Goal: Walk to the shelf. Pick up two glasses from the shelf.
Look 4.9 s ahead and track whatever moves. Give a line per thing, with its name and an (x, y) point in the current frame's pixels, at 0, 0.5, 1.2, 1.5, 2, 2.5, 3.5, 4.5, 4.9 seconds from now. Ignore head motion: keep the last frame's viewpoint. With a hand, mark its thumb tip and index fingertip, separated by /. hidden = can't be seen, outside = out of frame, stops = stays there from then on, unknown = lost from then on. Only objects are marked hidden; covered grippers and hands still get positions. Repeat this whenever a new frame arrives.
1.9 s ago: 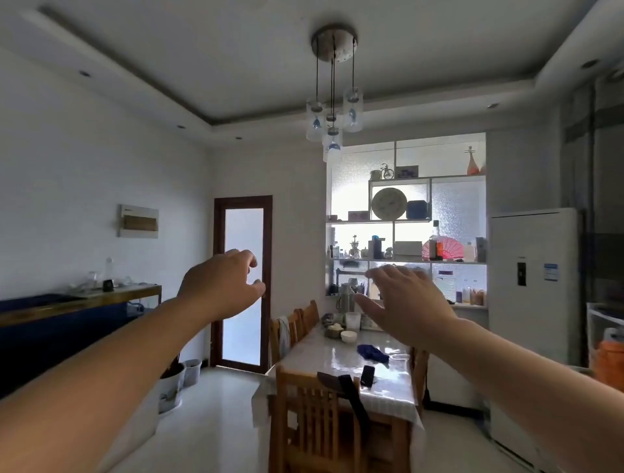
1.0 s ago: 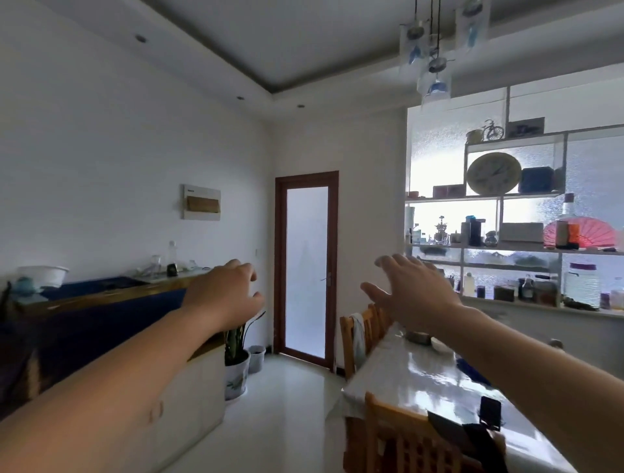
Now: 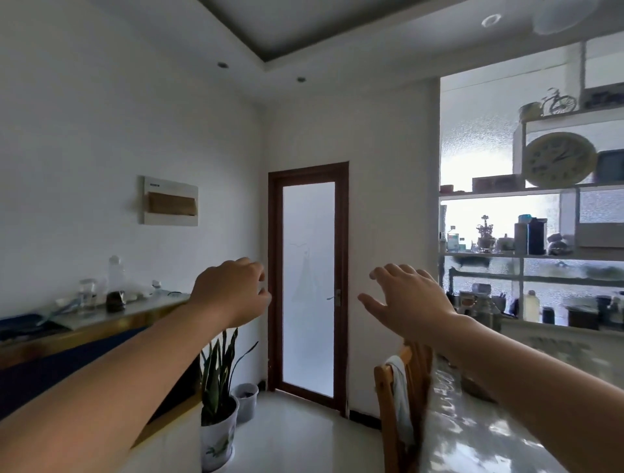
left hand: (268, 282)/(264, 271) (282, 267)/(281, 262) (320, 249)/(318, 245) (328, 249)/(328, 248) (340, 245)/(341, 244) (368, 245)/(369, 244) (435, 245)/(437, 244) (468, 244)/(468, 244) (473, 245)/(469, 248)
right hand: (357, 294)/(370, 277) (331, 277)/(342, 269) (354, 254)/(362, 249) (358, 253)/(366, 248) (365, 248)/(373, 245) (390, 246)/(398, 244) (447, 246)/(456, 244) (480, 246)/(490, 246) (490, 246)/(497, 246)

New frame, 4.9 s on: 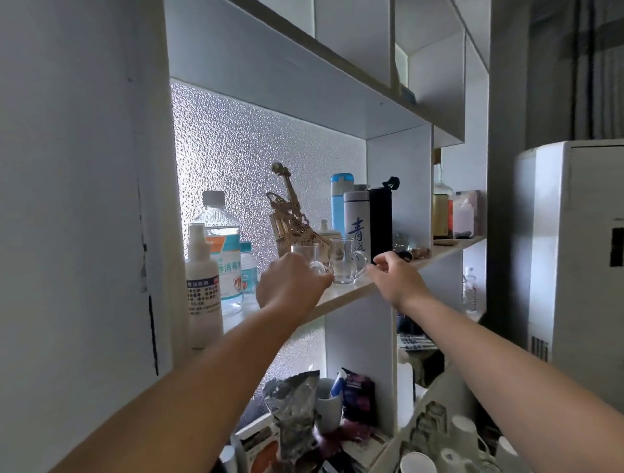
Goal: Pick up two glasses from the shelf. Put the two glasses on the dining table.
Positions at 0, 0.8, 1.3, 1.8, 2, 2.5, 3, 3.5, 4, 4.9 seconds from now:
small clear glass mug: (305, 257) (305, 258) (306, 258) (338, 252) (389, 252) outside hidden hidden hidden hidden
small clear glass mug: (343, 261) (345, 261) (347, 262) (396, 255) (456, 262) outside hidden hidden hidden hidden
left hand: (333, 270)/(311, 284) (330, 266)/(323, 288) (331, 264)/(327, 282) (355, 268)/(348, 286) (409, 272)/(404, 293) outside unknown
right hand: (366, 263)/(373, 259) (350, 266)/(352, 266) (350, 262)/(353, 266) (406, 263)/(406, 264) (465, 271)/(465, 275) outside unknown

